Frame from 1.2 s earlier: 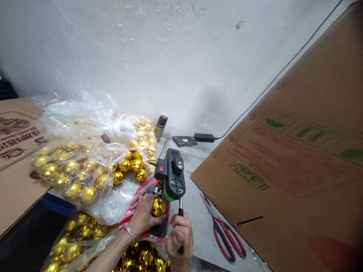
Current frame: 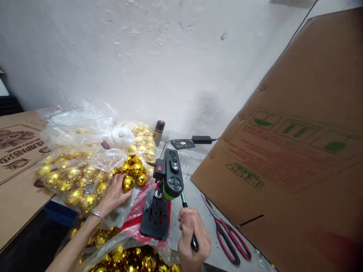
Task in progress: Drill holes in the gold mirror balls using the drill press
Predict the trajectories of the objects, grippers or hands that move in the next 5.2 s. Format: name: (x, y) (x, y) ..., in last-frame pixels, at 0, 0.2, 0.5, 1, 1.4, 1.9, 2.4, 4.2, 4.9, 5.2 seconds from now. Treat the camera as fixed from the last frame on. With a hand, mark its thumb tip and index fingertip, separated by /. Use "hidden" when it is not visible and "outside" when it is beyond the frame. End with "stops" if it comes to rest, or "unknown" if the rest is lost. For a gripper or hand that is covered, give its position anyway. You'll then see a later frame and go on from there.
gold mirror ball: (128, 183) (135, 197) (147, 206) (156, 210) (158, 208) (158, 211) (158, 212) (159, 211) hidden hidden
gold mirror ball: hidden hidden (123, 197) (123, 197) (123, 197) (123, 197) (123, 197) (123, 197) (124, 196) (147, 204)
drill press lever with black grip: (189, 221) (192, 217) (194, 215) (193, 217) (194, 216) (185, 224) (185, 224) hidden (189, 220) (194, 216)
left hand: (129, 188)/(129, 177) (138, 195)/(137, 189) (150, 201)/(149, 200) (160, 216)/(153, 201) (159, 216)/(156, 201) (158, 222)/(159, 203) (158, 222)/(158, 204) (161, 225)/(160, 204) (124, 200)/(126, 189) (145, 202)/(145, 196)
right hand: (185, 215)/(179, 230) (188, 209)/(181, 224) (190, 204)/(184, 220) (189, 208)/(183, 220) (189, 208)/(182, 221) (185, 227)/(176, 238) (184, 230)/(173, 237) unknown

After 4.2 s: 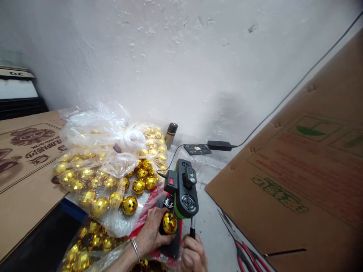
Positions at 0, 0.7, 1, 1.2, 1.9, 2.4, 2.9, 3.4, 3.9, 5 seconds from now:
gold mirror ball: (129, 206) (133, 203) (158, 217) (160, 218) (167, 221) (170, 224) stops
drill press lever with black grip: hidden (209, 247) (216, 245) (216, 246) (217, 246) (219, 245) (209, 245) (202, 246) (202, 246) hidden
left hand: (170, 237)/(170, 213) (132, 205)/(134, 193) (154, 212)/(154, 204) (160, 217)/(156, 206) (164, 229)/(161, 210) (166, 236)/(165, 215) (167, 235)/(167, 215) stops

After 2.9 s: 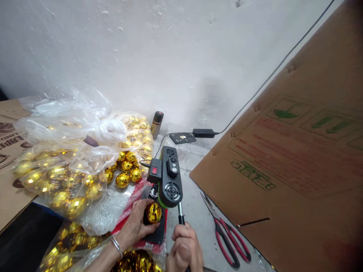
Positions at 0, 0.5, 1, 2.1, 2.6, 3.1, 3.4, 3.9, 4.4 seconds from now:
gold mirror ball: (153, 213) (154, 214) (154, 214) (155, 213) (148, 236) hidden hidden hidden hidden
gold mirror ball: (123, 180) (123, 180) (123, 180) (123, 180) (123, 180) (126, 182) (141, 208) (149, 213) (150, 213)
left hand: (154, 223)/(153, 204) (154, 223)/(154, 205) (153, 224)/(154, 205) (154, 223)/(155, 204) (149, 252)/(145, 214) (130, 185)/(129, 174) (145, 205)/(142, 198) (152, 220)/(153, 203) unknown

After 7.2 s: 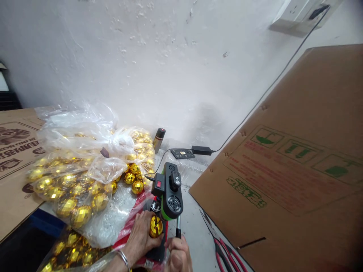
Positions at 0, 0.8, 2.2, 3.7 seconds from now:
gold mirror ball: (155, 226) (142, 253) hidden hidden
gold mirror ball: (137, 187) (137, 187) (150, 220) (154, 227)
drill press lever with black grip: (178, 243) (192, 240) (191, 244) (185, 244)
left hand: (158, 234)/(157, 218) (145, 249)/(144, 218) (151, 226)/(148, 211) (156, 236)/(155, 219)
right hand: (181, 252)/(167, 261) (191, 230)/(179, 246) (187, 241)/(178, 258) (187, 253)/(172, 263)

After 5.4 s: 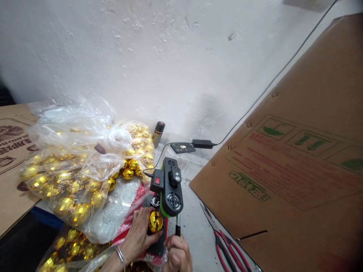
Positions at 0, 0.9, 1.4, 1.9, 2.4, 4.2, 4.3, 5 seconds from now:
gold mirror ball: (128, 173) (110, 180) (124, 192) (149, 217) (155, 219) (155, 220) (155, 219) (142, 243)
drill press lever with black grip: hidden (189, 237) (189, 240) (195, 240) (194, 241) hidden (181, 240) (192, 233)
left hand: (157, 229)/(157, 212) (116, 194)/(117, 185) (127, 194)/(126, 181) (150, 223)/(148, 205) (155, 227)/(155, 210) (155, 230)/(156, 212) (156, 230)/(156, 213) outside/(144, 226)

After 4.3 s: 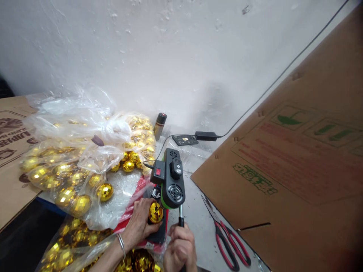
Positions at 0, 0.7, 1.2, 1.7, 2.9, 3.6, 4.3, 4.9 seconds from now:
gold mirror ball: (155, 212) (143, 235) hidden hidden hidden hidden hidden hidden
gold mirror ball: (104, 192) (104, 192) (109, 191) (143, 210) (155, 213) (155, 213) (155, 213) (152, 216)
drill press lever with black grip: (181, 233) (193, 229) (191, 233) (199, 234) (186, 234) (185, 234) (184, 235) (197, 232)
left hand: (156, 222)/(157, 205) (146, 262)/(145, 218) (110, 196)/(115, 183) (145, 211)/(144, 200) (154, 221)/(155, 205) (155, 221)/(155, 206) (156, 220)/(156, 207) (153, 226)/(155, 207)
right hand: (178, 248)/(167, 252) (198, 225)/(180, 247) (188, 230)/(177, 249) (197, 221)/(186, 244) (183, 240)/(171, 251) (189, 247)/(173, 257) (186, 247)/(171, 252) (195, 221)/(182, 240)

